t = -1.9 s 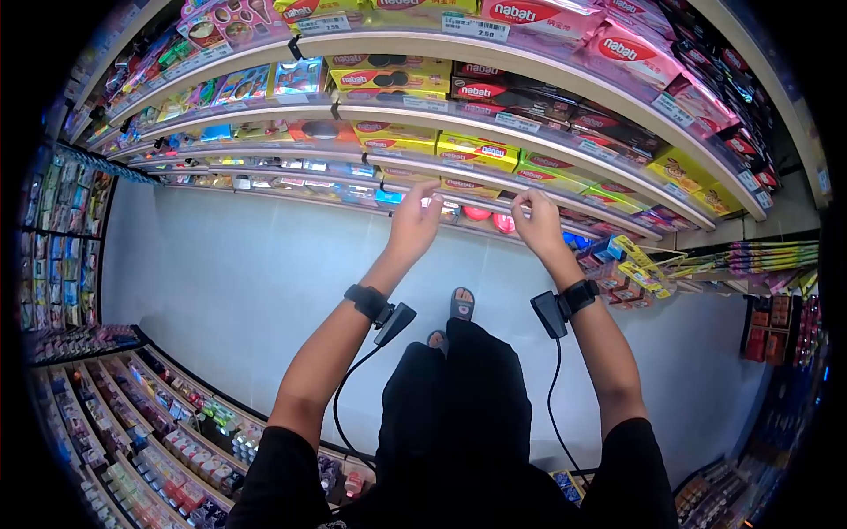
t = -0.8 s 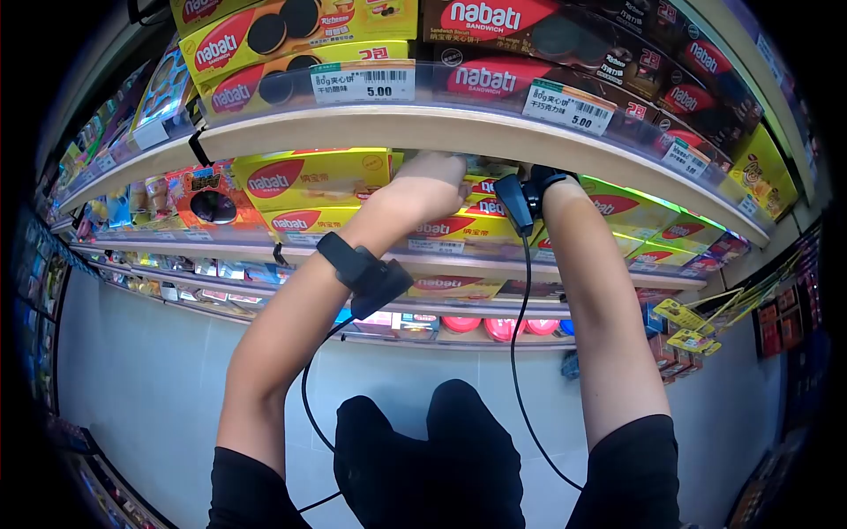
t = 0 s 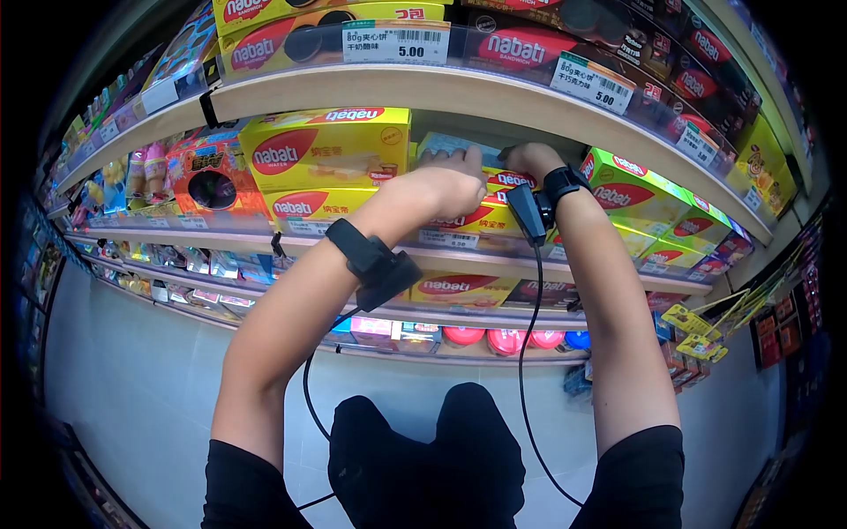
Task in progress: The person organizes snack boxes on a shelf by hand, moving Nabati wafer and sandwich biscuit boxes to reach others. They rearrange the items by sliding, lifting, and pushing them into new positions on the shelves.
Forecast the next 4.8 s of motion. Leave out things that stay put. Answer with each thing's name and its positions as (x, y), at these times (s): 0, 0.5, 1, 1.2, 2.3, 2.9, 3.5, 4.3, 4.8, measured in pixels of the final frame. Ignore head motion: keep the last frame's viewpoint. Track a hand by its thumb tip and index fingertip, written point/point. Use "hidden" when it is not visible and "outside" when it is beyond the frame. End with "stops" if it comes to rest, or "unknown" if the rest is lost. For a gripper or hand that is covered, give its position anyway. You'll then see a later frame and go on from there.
yellow Nabati wafer box: (461, 149) (461, 140) (486, 144) (485, 147) (482, 157) (482, 154) (488, 156) hidden hidden
left hand: (470, 183)/(463, 186) (476, 181)/(465, 168) (480, 175)/(469, 151) (480, 178)/(468, 148) (474, 177)/(465, 138) (464, 186)/(466, 151) (481, 181)/(466, 139) (626, 216)/(593, 145) unknown
right hand: (510, 179)/(507, 169) (511, 143)/(516, 133) (519, 120)/(524, 116) (517, 136)/(519, 132) (493, 170)/(493, 142) (495, 164)/(501, 148) (496, 155)/(509, 138) (642, 283)/(626, 235) unknown

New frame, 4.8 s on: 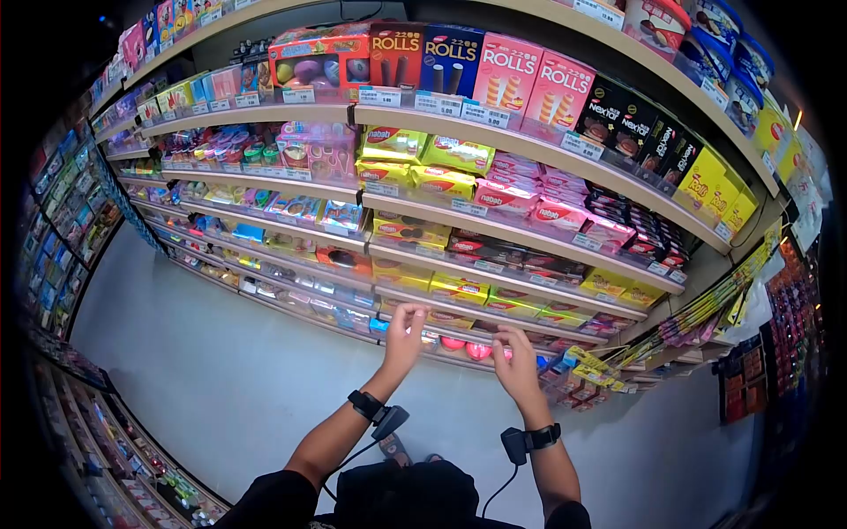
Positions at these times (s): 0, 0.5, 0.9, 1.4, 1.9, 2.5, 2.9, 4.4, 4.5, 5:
left hand: (420, 311)/(424, 310) (446, 385)/(453, 388) (464, 396)/(469, 398) (425, 337)/(420, 328) (539, 263)/(539, 248) (734, 177)/(737, 162) (727, 180)/(717, 158) (733, 182)/(718, 158) (731, 181)/(717, 158) (737, 186)/(718, 155)
right hand: (496, 342)/(497, 338) (526, 424)/(525, 420) (530, 440)/(530, 435) (500, 375)/(500, 371) (660, 322)/(661, 321) (740, 185)/(743, 170) (734, 191)/(732, 167) (744, 189)/(740, 179) stops

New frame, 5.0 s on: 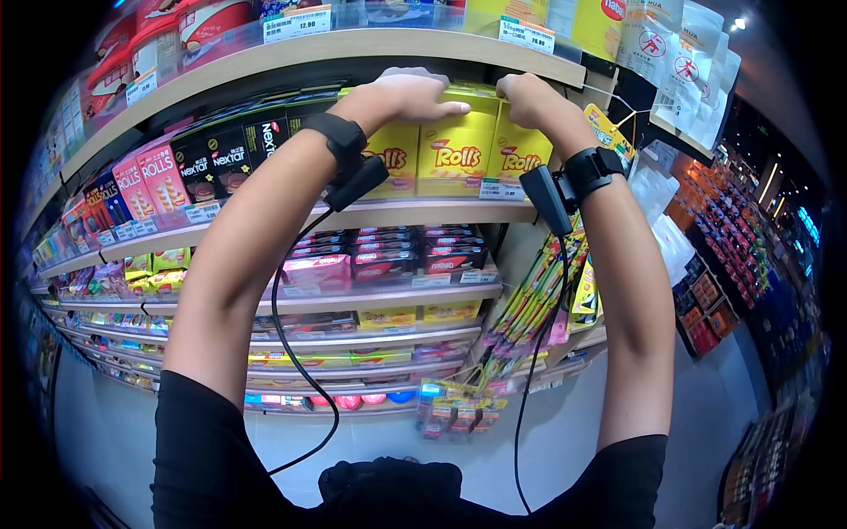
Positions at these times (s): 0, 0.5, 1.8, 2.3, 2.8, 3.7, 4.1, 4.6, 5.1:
left hand: (471, 110)/(436, 88) (474, 119)/(433, 89) (293, 266)/(299, 229) (250, 318)/(250, 294) (348, 279)/(350, 255) (364, 262)/(368, 237) (373, 270)/(373, 244) (366, 297)/(364, 259) (365, 292)/(364, 256)
right hand: (521, 107)/(507, 95) (517, 113)/(507, 99) (321, 235)/(320, 211) (288, 288)/(289, 276) (427, 277)/(432, 264) (463, 265)/(464, 246) (464, 274)/(466, 257) (451, 297)/(450, 279) (447, 283)/(443, 257)

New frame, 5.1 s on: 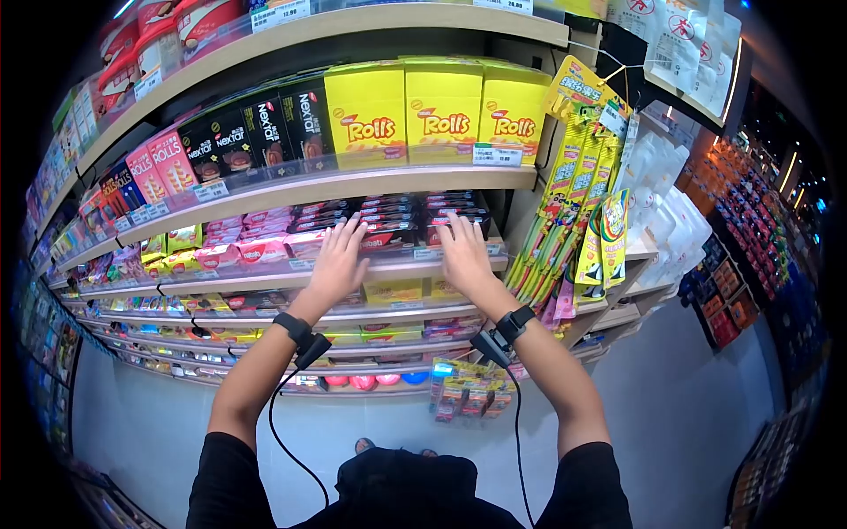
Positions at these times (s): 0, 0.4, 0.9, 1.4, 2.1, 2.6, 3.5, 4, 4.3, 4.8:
left hand: (365, 262)/(362, 226) (380, 245)/(374, 220) (381, 241)/(377, 219) (379, 244)/(375, 218) (378, 242)/(376, 217) (374, 246)/(369, 208) (344, 259)/(330, 223) (350, 273)/(326, 227) (338, 296)/(320, 250) (247, 352)/(238, 329)
right hand: (447, 253)/(441, 226) (447, 241)/(443, 216) (450, 237)/(443, 217) (447, 244)/(443, 215) (451, 250)/(441, 218) (450, 249)/(443, 218) (415, 267)/(410, 249) (412, 292)/(412, 277) (377, 298)/(377, 285) (288, 341)/(288, 338)

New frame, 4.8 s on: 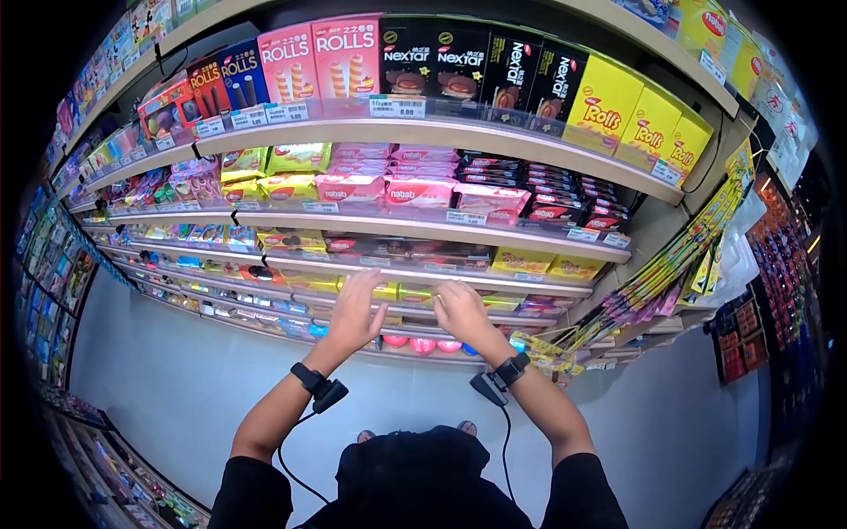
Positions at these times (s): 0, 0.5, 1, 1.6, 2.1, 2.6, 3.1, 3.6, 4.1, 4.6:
left hand: (383, 306)/(380, 279) (349, 293)/(346, 266) (403, 192)/(404, 172) (421, 156)/(413, 136) (424, 158)/(416, 139) (422, 162)/(411, 143) (413, 178)/(411, 144) (390, 172)/(371, 148) (357, 158)/(367, 144) (343, 165)/(344, 143)
right hand: (439, 299)/(439, 296) (464, 262)/(468, 253) (496, 200)/(503, 183) (473, 161)/(491, 145) (479, 171)/(491, 140) (484, 175)/(494, 145) (484, 191)/(495, 152) (479, 191)/(491, 147) (381, 158)/(392, 139) (375, 154)/(387, 135)

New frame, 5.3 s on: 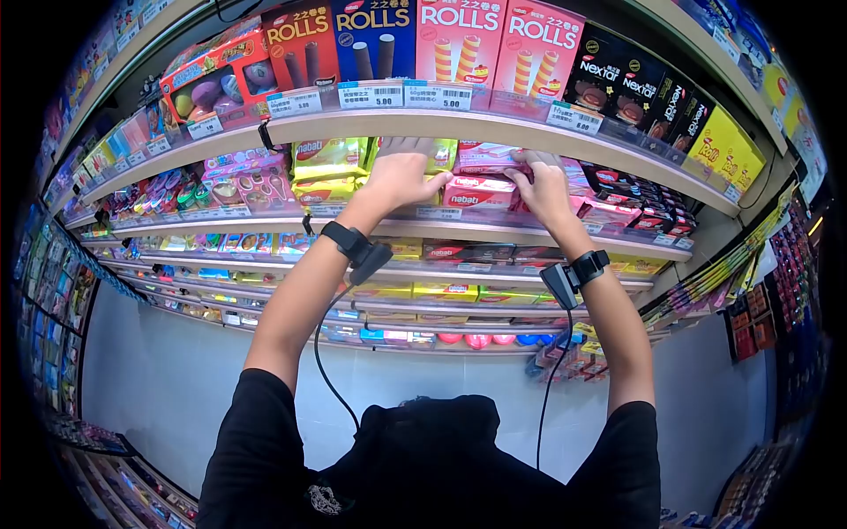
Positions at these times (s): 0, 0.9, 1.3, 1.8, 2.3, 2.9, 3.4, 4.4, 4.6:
left hand: (449, 175)/(430, 136) (473, 192)/(462, 155) (469, 196)/(463, 164) (326, 199)/(308, 176) (296, 181)/(298, 168) (291, 190)/(283, 171) (286, 185)/(283, 171) (287, 274)/(285, 272) (287, 271)/(284, 267)
right hand: (510, 168)/(517, 156) (515, 174)/(515, 161) (515, 179)/(518, 166) (400, 205)/(400, 185) (331, 172)/(356, 140) (329, 185)/(342, 139) (333, 183)/(344, 151) (342, 291)/(345, 288) (340, 294)/(344, 291)

